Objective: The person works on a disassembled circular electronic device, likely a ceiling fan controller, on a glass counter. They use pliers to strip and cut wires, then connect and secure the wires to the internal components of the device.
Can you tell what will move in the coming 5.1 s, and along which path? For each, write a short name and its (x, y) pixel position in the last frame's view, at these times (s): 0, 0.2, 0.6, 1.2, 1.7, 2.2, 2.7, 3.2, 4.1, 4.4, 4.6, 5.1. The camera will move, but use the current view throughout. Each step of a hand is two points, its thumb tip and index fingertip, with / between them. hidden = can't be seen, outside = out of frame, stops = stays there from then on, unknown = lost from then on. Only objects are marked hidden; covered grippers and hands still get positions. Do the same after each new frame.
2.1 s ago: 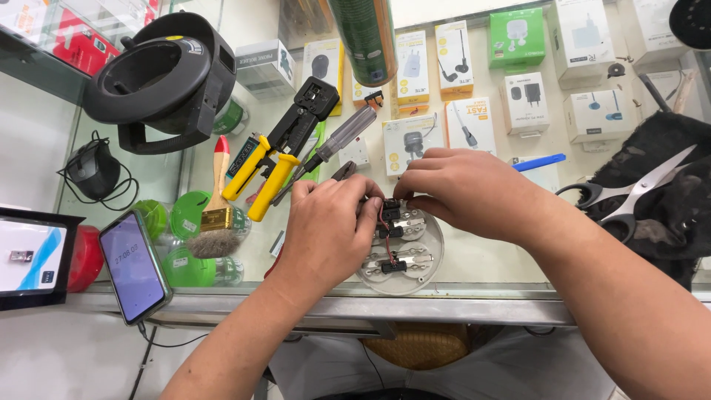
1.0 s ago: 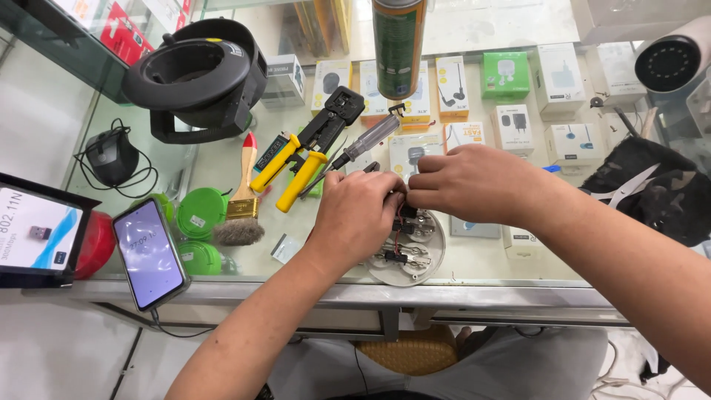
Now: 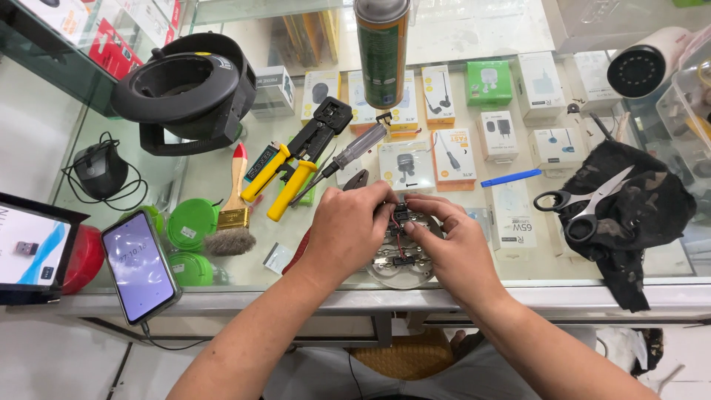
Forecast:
round white socket plate with wiring: (398, 242) (397, 240) (393, 237) (388, 245) (395, 258) (389, 265) (386, 264) (393, 271) (401, 268) (398, 269) (400, 270) (405, 271)
left hand: (389, 204)/(392, 203) (389, 203)/(391, 202) (387, 200)/(386, 198) (397, 200)/(393, 196) (416, 216)/(414, 212) (415, 222)/(412, 221) (415, 224)/(410, 223) (417, 225)/(409, 225) (412, 223)/(412, 222) stops
right hand: (408, 225)/(405, 203) (405, 222)/(403, 202) (407, 221)/(399, 199) (414, 219)/(404, 208) (430, 227)/(425, 226) (423, 234)/(414, 226) (424, 237)/(428, 232) (435, 236)/(430, 242) (429, 222)/(428, 231) (424, 221)/(428, 229) (423, 219)/(430, 227) (451, 228)/(453, 211)

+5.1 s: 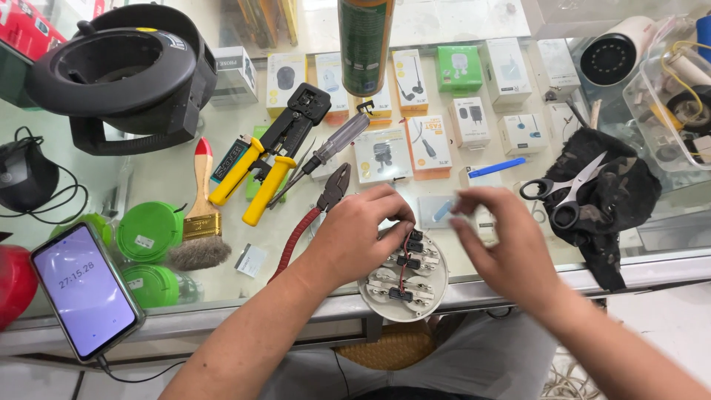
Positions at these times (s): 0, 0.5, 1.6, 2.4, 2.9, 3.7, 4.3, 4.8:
left hand: (406, 225)/(406, 224) (405, 228)/(410, 227) (403, 210)/(401, 210) (376, 205)/(395, 207) (372, 205)/(393, 195) (381, 224)/(383, 237) (409, 211)/(420, 192) (404, 215)/(409, 156)
right hand: (449, 227)/(451, 210) (415, 256)/(418, 239) (407, 240)/(403, 217) (437, 239)/(425, 224) (435, 257)/(421, 237) (402, 308)/(411, 234) (418, 242)/(408, 227) (412, 218)/(404, 215)

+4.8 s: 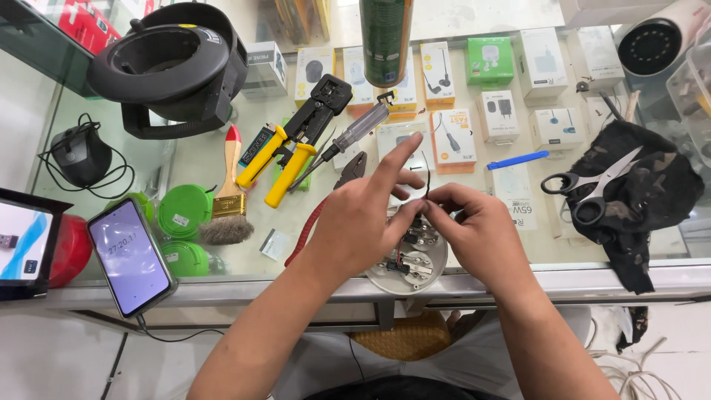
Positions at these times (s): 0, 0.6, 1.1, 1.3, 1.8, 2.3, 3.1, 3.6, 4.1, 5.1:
round white socket plate with wiring: (407, 251) (407, 243) (407, 244) (408, 243) (412, 255) (413, 256) (413, 261) (415, 258) (422, 238) (539, 300)
red-handled pliers: (341, 189) (341, 189) (341, 189) (341, 189) (341, 189) (341, 189) (341, 189) (343, 192) (344, 195) (371, 282)
left hand: (414, 202)/(418, 143) (439, 278)/(398, 204) (439, 281)/(395, 200) (438, 279)/(397, 203) (412, 216)/(427, 204) (408, 204)/(416, 213) (405, 206)/(423, 187) (434, 195)/(433, 191) (353, 256)/(318, 213) (384, 315)/(410, 317)
right hand: (424, 206)/(416, 203) (428, 207)/(428, 207) (434, 209)/(435, 209) (434, 208)/(436, 206) (434, 209)/(436, 201) (435, 208)/(437, 201) (439, 204)/(430, 192) (411, 303)/(444, 204) (427, 278)/(430, 187) (575, 330)/(467, 234)

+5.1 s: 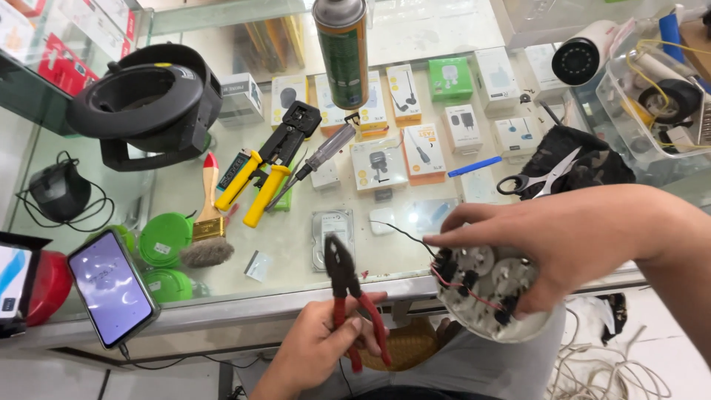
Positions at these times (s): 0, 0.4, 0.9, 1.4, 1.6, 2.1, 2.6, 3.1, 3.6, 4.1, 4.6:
round white socket plate with wiring: (492, 287) (453, 275) (404, 223) (418, 144) (408, 96) (458, 77) (464, 90) (461, 91) (464, 95) (481, 91) (481, 88)
red-handled pliers: (348, 289) (337, 285) (346, 259) (345, 244) (349, 240) (386, 233) (402, 238) (400, 232) (399, 246) (397, 225) (394, 228)
left hand: (359, 316)/(384, 317) (353, 308)/(375, 308) (359, 276)/(378, 280) (358, 263)/(374, 244) (360, 259)/(382, 250) (385, 303)/(395, 208) (408, 267)/(421, 205) (404, 252)/(424, 221) (414, 250)/(424, 250) (407, 228)/(417, 215) (407, 233)/(416, 217)
right hand: (525, 311)/(427, 234) (479, 296)/(417, 246) (441, 210)/(431, 187) (419, 167)/(438, 122) (418, 113)/(435, 68) (466, 106)/(503, 57) (481, 113)/(516, 68) (480, 109)/(513, 67) (491, 114)/(516, 69) (498, 117)/(539, 73) (493, 118)/(535, 76)

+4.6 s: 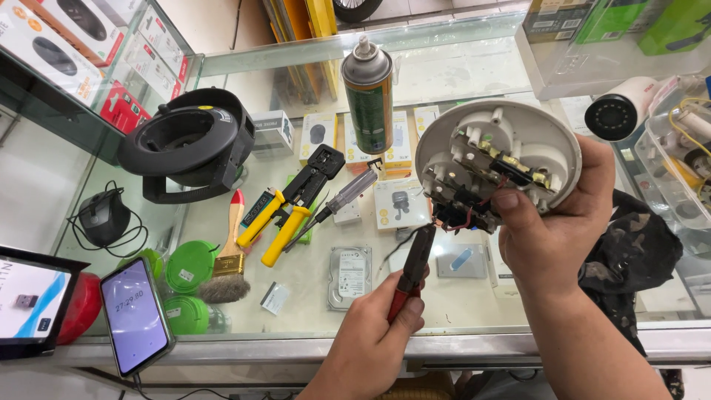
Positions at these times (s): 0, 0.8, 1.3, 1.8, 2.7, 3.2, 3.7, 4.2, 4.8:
round white socket plate with wiring: (498, 160) (502, 156) (496, 157) (494, 157) (472, 187) (468, 188) (456, 194) (456, 186) (440, 185)
red-handled pliers: (408, 283) (408, 272) (401, 265) (400, 271) (374, 288) (376, 300) (364, 290) (374, 282) (407, 278)
left hand: (419, 297)/(430, 277) (415, 287)/(425, 270) (407, 279)/(408, 263) (406, 284)/(412, 279) (378, 308)/(388, 317) (383, 323)/(390, 334) (366, 311)/(372, 322) (379, 298)/(390, 294) (424, 285)/(439, 289)
right hand: (509, 194)/(556, 150) (515, 192)/(565, 143) (506, 191)/(559, 142) (512, 189)/(560, 135) (486, 197)/(513, 159) (473, 219)/(489, 130) (492, 187)/(474, 166) (465, 227)/(453, 176) (470, 223)/(442, 176)

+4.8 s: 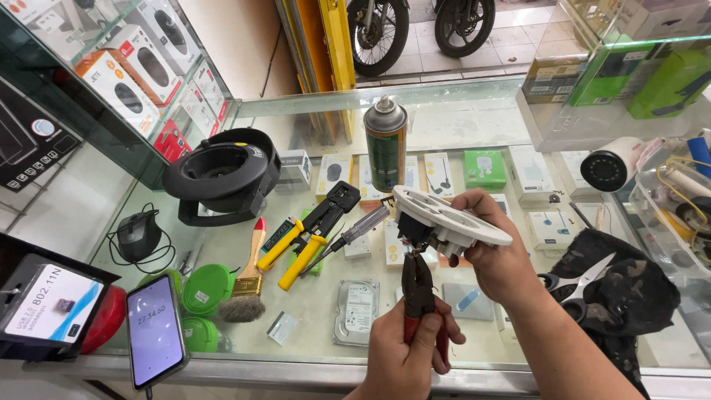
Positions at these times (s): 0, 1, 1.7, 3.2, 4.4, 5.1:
round white socket plate with wiring: (451, 220) (488, 185) (482, 185) (428, 198) (412, 253) (426, 264)
red-handled pliers: (419, 306) (382, 297) (373, 279) (338, 271) stops
left hand: (435, 310)/(449, 316) (378, 316)/(402, 287) (373, 281)/(373, 265) (430, 222)/(426, 223) (436, 265)/(433, 266) (274, 235)/(277, 227)
right hand: (477, 253)/(453, 213) (524, 215)/(447, 188) (522, 210)/(444, 187) (462, 209)/(418, 201) (429, 247)/(428, 256) (438, 236)/(441, 246)

